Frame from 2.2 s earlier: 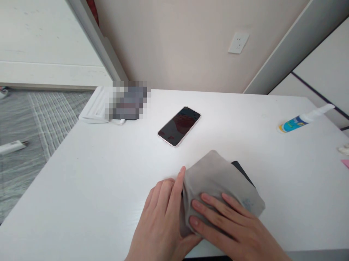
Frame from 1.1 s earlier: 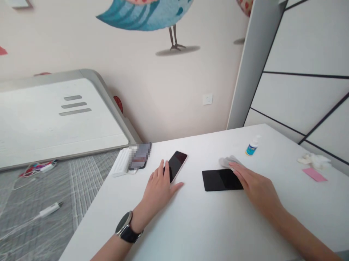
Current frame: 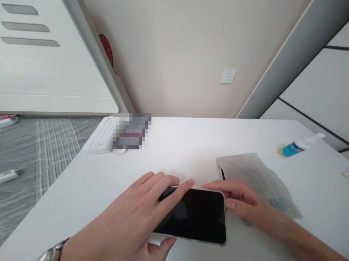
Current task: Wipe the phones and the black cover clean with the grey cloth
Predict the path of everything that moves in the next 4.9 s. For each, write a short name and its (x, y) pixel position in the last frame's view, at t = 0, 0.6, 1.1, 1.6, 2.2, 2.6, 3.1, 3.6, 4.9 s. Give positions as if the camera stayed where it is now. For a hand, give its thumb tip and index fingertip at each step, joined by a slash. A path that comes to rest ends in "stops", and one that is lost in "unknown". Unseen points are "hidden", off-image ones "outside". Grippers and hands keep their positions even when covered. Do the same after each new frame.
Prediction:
lilac phone: (188, 214) (190, 227) (192, 230) (191, 229) (191, 234) (193, 235) (187, 213) (186, 213) (197, 231)
clear phone case: (188, 215) (188, 228) (189, 231) (191, 231) (191, 237) (193, 238) (187, 215) (186, 214) hidden
left hand: (165, 227)/(194, 183) (181, 243)/(196, 192) (181, 254)/(195, 193) (183, 253)/(196, 195) outside/(196, 197) outside/(196, 193) (180, 237)/(190, 181) (175, 221)/(190, 181) (180, 254)/(211, 194)
right hand: (220, 206)/(197, 195) (217, 228)/(199, 209) (225, 231)/(202, 215) unknown

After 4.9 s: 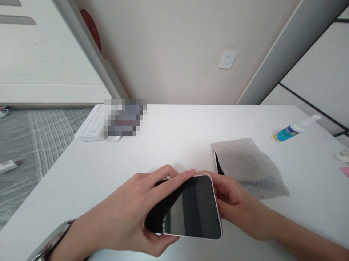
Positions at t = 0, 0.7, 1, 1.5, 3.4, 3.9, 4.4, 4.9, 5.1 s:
grey cloth: (249, 167) (249, 167) (249, 167) (249, 167) (244, 162) (203, 221) (199, 233) (227, 219) (200, 231)
lilac phone: (184, 206) (157, 188) (145, 181) (177, 219) (201, 229) (181, 251) (222, 215) (188, 243) (223, 210)
right hand: (197, 203)/(182, 197) (205, 169)/(200, 150) (208, 168)/(204, 141) (197, 201)/(188, 178) (256, 188)/(239, 176) outside/(192, 217) outside/(186, 236) outside/(212, 208) outside/(184, 232)

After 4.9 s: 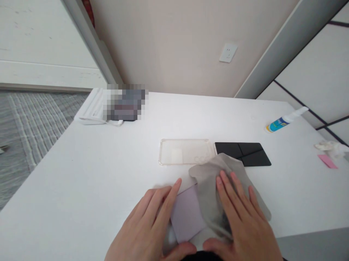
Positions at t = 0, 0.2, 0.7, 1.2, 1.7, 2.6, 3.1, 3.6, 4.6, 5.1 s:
grey cloth: (224, 192) (200, 202) (225, 205) (204, 202) (213, 196) (218, 199) (203, 204) (216, 194) (195, 201) (224, 205)
lilac phone: (190, 212) (221, 185) (189, 213) (224, 185) (186, 214) (186, 215) (220, 191) (185, 216) (222, 192) (187, 212)
left hand: (189, 238)/(181, 185) (185, 240)/(178, 184) (191, 248)/(177, 181) (184, 242)/(178, 182) (188, 238)/(178, 180) (194, 239)/(180, 179) (188, 238)/(178, 182) (192, 240)/(178, 180) (193, 244)/(178, 179) (194, 246)/(178, 180)
right hand: (197, 235)/(211, 185) (193, 237)/(187, 204) (208, 254)/(216, 195) (201, 237)/(192, 205) (194, 235)/(203, 187) (201, 233)/(201, 192) (199, 234)/(185, 211) (185, 236)/(198, 188) (192, 234)/(181, 213) (211, 239)/(205, 206)

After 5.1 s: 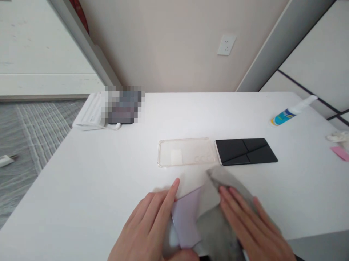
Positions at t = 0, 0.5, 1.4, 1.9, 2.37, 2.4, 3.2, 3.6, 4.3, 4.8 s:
grey cloth: (226, 210) (209, 203) (215, 201) (226, 201) (221, 201) (222, 201) (201, 210) (208, 204) (227, 200) (222, 201)
lilac phone: (188, 216) (229, 185) (178, 218) (190, 217) (185, 220) (185, 219) (223, 191) (227, 185) (192, 217) (188, 220)
left hand: (197, 251)/(177, 183) (186, 233)/(178, 183) (198, 254)/(176, 184) (197, 250)/(176, 182) (198, 251)/(178, 182) (198, 250)/(178, 182) (195, 247)/(177, 184) (197, 253)/(176, 182) (199, 255)/(177, 183) (199, 251)/(177, 182)
right hand: (215, 244)/(208, 208) (211, 227)/(200, 201) (206, 232)/(202, 201) (203, 234)/(208, 192) (215, 235)/(214, 193) (214, 239)/(215, 192) (194, 238)/(188, 210) (203, 234)/(195, 204) (211, 232)/(224, 182) (206, 239)/(214, 188)

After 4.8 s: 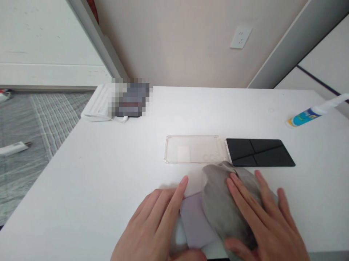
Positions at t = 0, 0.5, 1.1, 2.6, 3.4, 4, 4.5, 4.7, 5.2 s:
grey cloth: (232, 203) (239, 203) (224, 206) (206, 216) (235, 206) (232, 198) (224, 205) (211, 208) (235, 199)
lilac phone: (196, 220) (202, 219) (192, 222) (235, 197) (196, 224) (199, 222) (193, 228) (233, 178) (201, 222)
right hand: (214, 241)/(224, 188) (223, 237)/(238, 185) (204, 234)/(207, 198) (198, 247)/(197, 204) (212, 257)/(218, 202) (214, 236)/(220, 191) (215, 236)/(222, 191) (208, 240)/(205, 201) (212, 235)/(221, 188)

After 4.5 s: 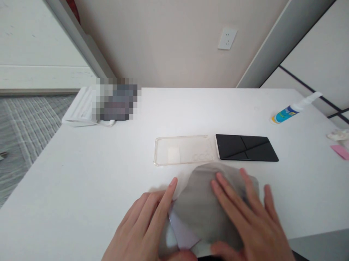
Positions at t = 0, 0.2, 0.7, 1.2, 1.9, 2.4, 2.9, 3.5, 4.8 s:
grey cloth: (214, 203) (202, 207) (224, 196) (197, 211) (221, 192) (200, 209) (207, 202) (200, 211) (222, 199)
lilac phone: (183, 230) (221, 177) (190, 223) (220, 176) (188, 224) (225, 177) (180, 229) (229, 186) (187, 220)
right hand: (206, 235)/(212, 189) (200, 239)/(195, 201) (203, 234)/(211, 187) (196, 236)/(199, 193) (204, 229)/(208, 188) (198, 237)/(197, 198) (203, 236)/(202, 196) (199, 242)/(197, 201) (200, 235)/(200, 197)

